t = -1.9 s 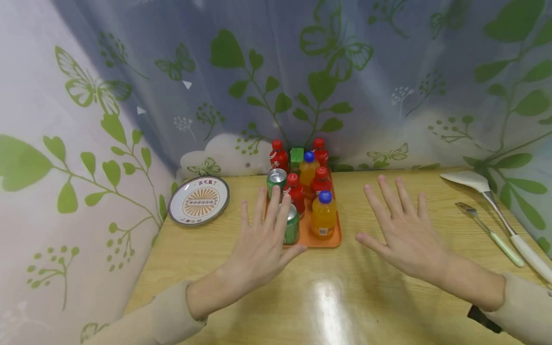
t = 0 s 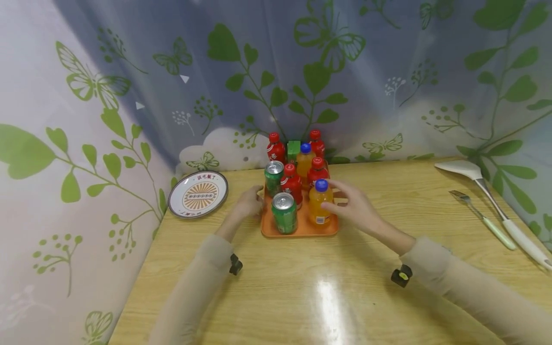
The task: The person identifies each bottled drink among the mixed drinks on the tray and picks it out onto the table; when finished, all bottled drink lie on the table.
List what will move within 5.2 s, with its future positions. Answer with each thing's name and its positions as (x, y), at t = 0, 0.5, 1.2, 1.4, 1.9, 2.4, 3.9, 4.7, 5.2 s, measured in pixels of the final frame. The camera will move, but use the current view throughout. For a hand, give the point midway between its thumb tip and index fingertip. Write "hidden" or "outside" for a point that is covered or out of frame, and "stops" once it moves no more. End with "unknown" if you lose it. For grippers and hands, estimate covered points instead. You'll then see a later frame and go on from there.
orange soda bottle with blue cap: (321, 203) (321, 203) (321, 204) (320, 203) (324, 195) (334, 187) (356, 155) stops
right hand: (320, 191) (318, 193) (318, 193) (319, 190) (325, 183) (334, 174) (354, 145) stops

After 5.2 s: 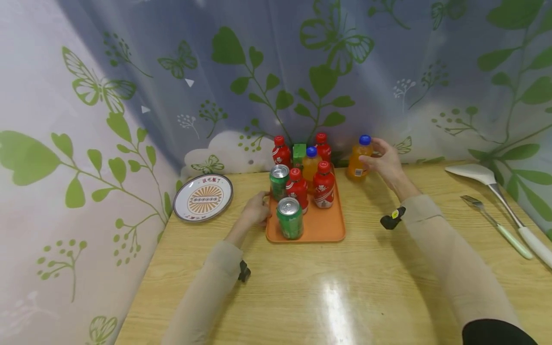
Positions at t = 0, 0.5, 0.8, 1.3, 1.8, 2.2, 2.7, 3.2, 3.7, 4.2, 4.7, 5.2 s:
red drink bottle: (323, 186) (323, 186) (323, 186) (323, 186) (323, 186) (323, 186) (323, 186) (323, 186) (324, 186) (324, 186) (327, 182) (334, 175)
right hand: (358, 150) (363, 148) (365, 148) (371, 138) (343, 150) (329, 164) (323, 175) (323, 178) (320, 177) (320, 178) (323, 174) (330, 167)

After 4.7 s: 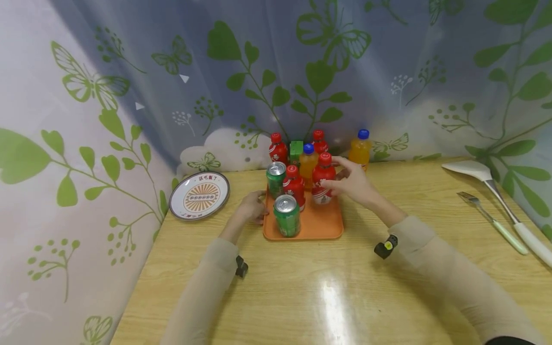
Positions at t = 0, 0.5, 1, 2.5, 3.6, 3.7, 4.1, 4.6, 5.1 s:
red drink bottle: (323, 179) (329, 171) (330, 173) (384, 157) (391, 150) (391, 150) (388, 152) stops
right hand: (320, 172) (327, 164) (331, 164) (381, 150) (386, 142) stops

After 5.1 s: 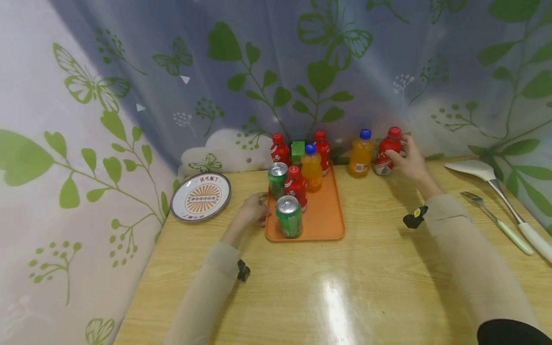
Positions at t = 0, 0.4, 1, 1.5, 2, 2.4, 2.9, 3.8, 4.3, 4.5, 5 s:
red drink bottle: (295, 186) (295, 186) (295, 186) (295, 186) (295, 186) (295, 186) (295, 186) (300, 185) (309, 175) (311, 173) (322, 169)
right hand: (387, 144) (390, 138) (340, 150) (310, 166) (300, 177) (298, 179) (297, 182) (299, 180) (307, 168) (311, 166) (323, 161)

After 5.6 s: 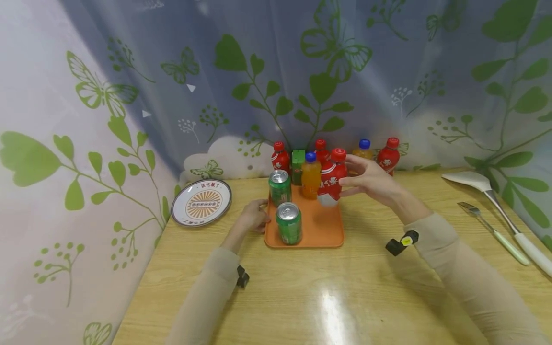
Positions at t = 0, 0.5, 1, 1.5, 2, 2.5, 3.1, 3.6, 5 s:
red drink bottle: (332, 178) (351, 174) (382, 168) (403, 163) (419, 159) stops
right hand: (337, 168) (355, 164) (382, 160) (400, 155) (413, 150) (411, 152) (411, 152) (415, 153) (325, 155)

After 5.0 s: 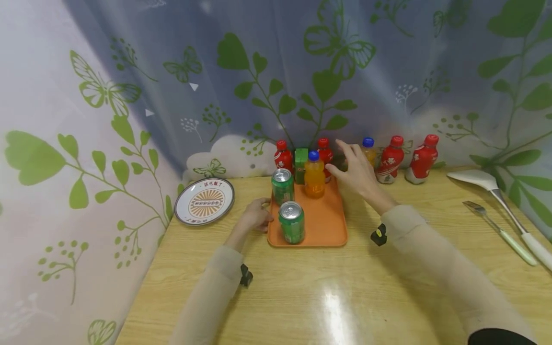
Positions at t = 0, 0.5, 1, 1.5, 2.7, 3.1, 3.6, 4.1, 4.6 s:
orange soda bottle with blue cap: (315, 175) (315, 175) (315, 175) (313, 177) (318, 170) (319, 174) (328, 176) (346, 172) (361, 177)
right hand: (329, 154) (314, 162) (311, 165) (310, 167) (319, 160) (320, 162) (330, 164) (346, 163) (360, 166)

